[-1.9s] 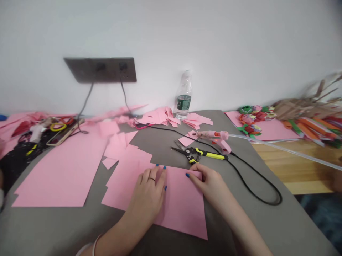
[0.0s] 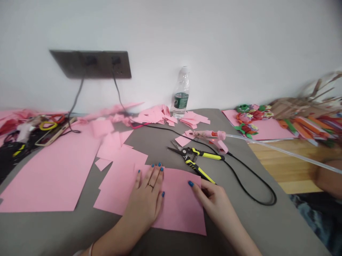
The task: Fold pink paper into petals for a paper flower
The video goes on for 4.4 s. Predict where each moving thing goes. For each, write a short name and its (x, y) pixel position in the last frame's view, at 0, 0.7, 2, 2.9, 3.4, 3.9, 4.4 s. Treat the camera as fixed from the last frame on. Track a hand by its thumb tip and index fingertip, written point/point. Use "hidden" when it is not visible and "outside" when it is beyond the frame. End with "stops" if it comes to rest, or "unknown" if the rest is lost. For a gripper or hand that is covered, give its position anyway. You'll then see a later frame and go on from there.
pink paper piece for a petal: (181, 199) (180, 186) (183, 185) (149, 183) (161, 213) (172, 186) (166, 184)
rectangular pink paper sheet: (145, 193) (149, 173) (150, 173) (152, 163) stops
left hand: (160, 188)/(164, 170) (160, 184)/(163, 164) (173, 207)/(165, 173) unknown
right hand: (188, 183)/(192, 196) (186, 178)/(188, 191) (189, 191)/(187, 196) (170, 190)/(175, 194) (174, 178)/(171, 177) (180, 169)/(177, 170) (174, 190)/(160, 180)

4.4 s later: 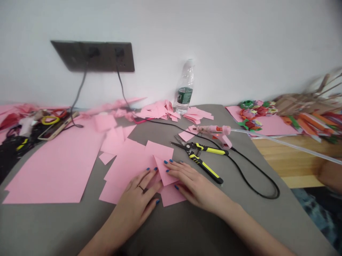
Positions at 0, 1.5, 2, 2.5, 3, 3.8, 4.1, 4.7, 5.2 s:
pink paper piece for a petal: (170, 178) (163, 178) (163, 180) (163, 181) (163, 182) (163, 182) (164, 182) (166, 181) (165, 179)
left hand: (152, 195)/(162, 182) (149, 190)/(160, 188) (146, 189)/(157, 188) (145, 187)/(155, 185) (146, 187)/(156, 185) (146, 187)/(156, 185) (151, 194)/(160, 189) stops
right hand: (178, 183)/(164, 174) (174, 188)/(161, 176) (173, 194)/(160, 175) (173, 195)/(160, 177) (174, 194)/(160, 177) (173, 194)/(160, 177) (173, 195)/(160, 178) (165, 185)/(157, 171) (161, 186)/(155, 167)

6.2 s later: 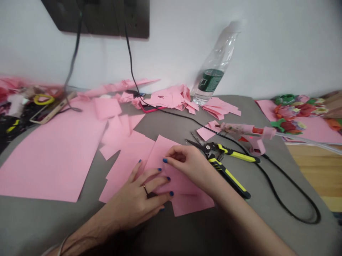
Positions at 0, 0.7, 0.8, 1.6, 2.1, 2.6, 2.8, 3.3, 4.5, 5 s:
pink paper piece for a petal: (183, 185) (239, 244) (238, 246) (201, 233) outside outside outside outside outside outside
left hand: (157, 195)/(171, 195) (170, 192)/(179, 181) (173, 195)/(183, 188) (154, 186)/(152, 193) (173, 207)/(170, 196) (174, 218)/(168, 215) (174, 217)/(172, 208) (175, 216)/(172, 214) (174, 221)/(174, 220) (160, 201)/(154, 214)
right hand: (166, 159)/(167, 164) (166, 178)/(172, 190) (160, 179)/(172, 196) (197, 211)/(181, 185) (187, 218)/(194, 227) (191, 231)/(198, 239) (193, 229)/(198, 239) (196, 228)/(199, 238) (202, 229)/(205, 243) (204, 228)/(209, 244)

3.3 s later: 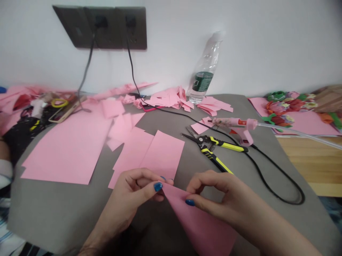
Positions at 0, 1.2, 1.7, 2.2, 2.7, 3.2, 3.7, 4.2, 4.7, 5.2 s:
pink paper piece for a petal: (204, 224) (206, 226) (205, 224) (202, 225) (196, 224) (192, 212) (192, 217) (193, 219) stops
left hand: (165, 182)/(164, 182) (165, 185)/(165, 185) (154, 172)/(150, 183) (162, 178)/(162, 190) (165, 178)/(158, 191) (152, 173)/(142, 190) (147, 176)/(138, 190) (147, 177)/(141, 189) (151, 176)/(142, 193) (149, 177)/(141, 195)
right hand: (184, 195)/(187, 203) (189, 197)/(191, 206) (190, 196)/(193, 207) (183, 195)/(187, 208) (180, 190)/(186, 202) (187, 187)/(190, 198) (187, 191)/(188, 204) (188, 195)/(189, 205) (190, 198)/(190, 208) (189, 196)/(191, 209)

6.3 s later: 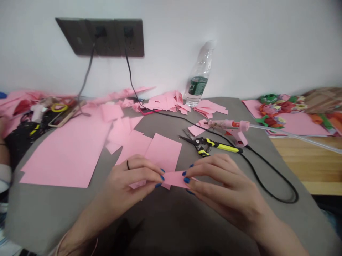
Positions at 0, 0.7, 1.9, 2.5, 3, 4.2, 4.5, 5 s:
pink paper piece for a petal: (175, 179) (169, 176) (173, 177) (176, 182) (175, 182) (187, 204) (191, 207) (186, 199)
left hand: (156, 178)/(164, 184) (148, 177)/(158, 178) (151, 196)/(156, 178) (149, 194)/(157, 177) (152, 199)/(169, 186) (156, 185)/(164, 189) (154, 185)/(155, 182) (154, 183)/(155, 181)
right hand: (191, 181)/(188, 194) (172, 185)/(173, 194) (162, 187)/(154, 180) (198, 182)/(192, 183) (187, 179)/(181, 171) (192, 181)/(187, 168) (186, 186)/(191, 190) (186, 177)/(190, 191)

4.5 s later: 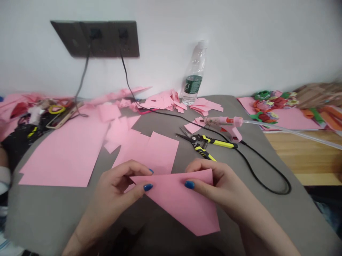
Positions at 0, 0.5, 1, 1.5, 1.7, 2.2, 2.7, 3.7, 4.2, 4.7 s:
pink paper piece for a petal: (186, 199) (181, 192) (179, 192) (183, 197) (182, 198) (184, 206) (183, 204) (171, 174) (168, 176) (170, 179)
left hand: (151, 180)/(152, 177) (151, 178)/(152, 177) (155, 180)/(157, 177) (157, 181)/(159, 182) (158, 181)/(160, 183) (154, 186)/(157, 185) (156, 187)/(156, 191) (161, 179)/(163, 185) (149, 184)/(163, 181) (153, 185)/(164, 182)
right hand: (181, 180)/(186, 184) (182, 172)/(186, 185) (180, 173)/(185, 185) (181, 174)/(188, 188) (181, 173)/(190, 189) (181, 183)/(185, 192) (182, 182)/(186, 193) (173, 182)/(170, 187) (171, 185)/(166, 180) (176, 174)/(168, 166)

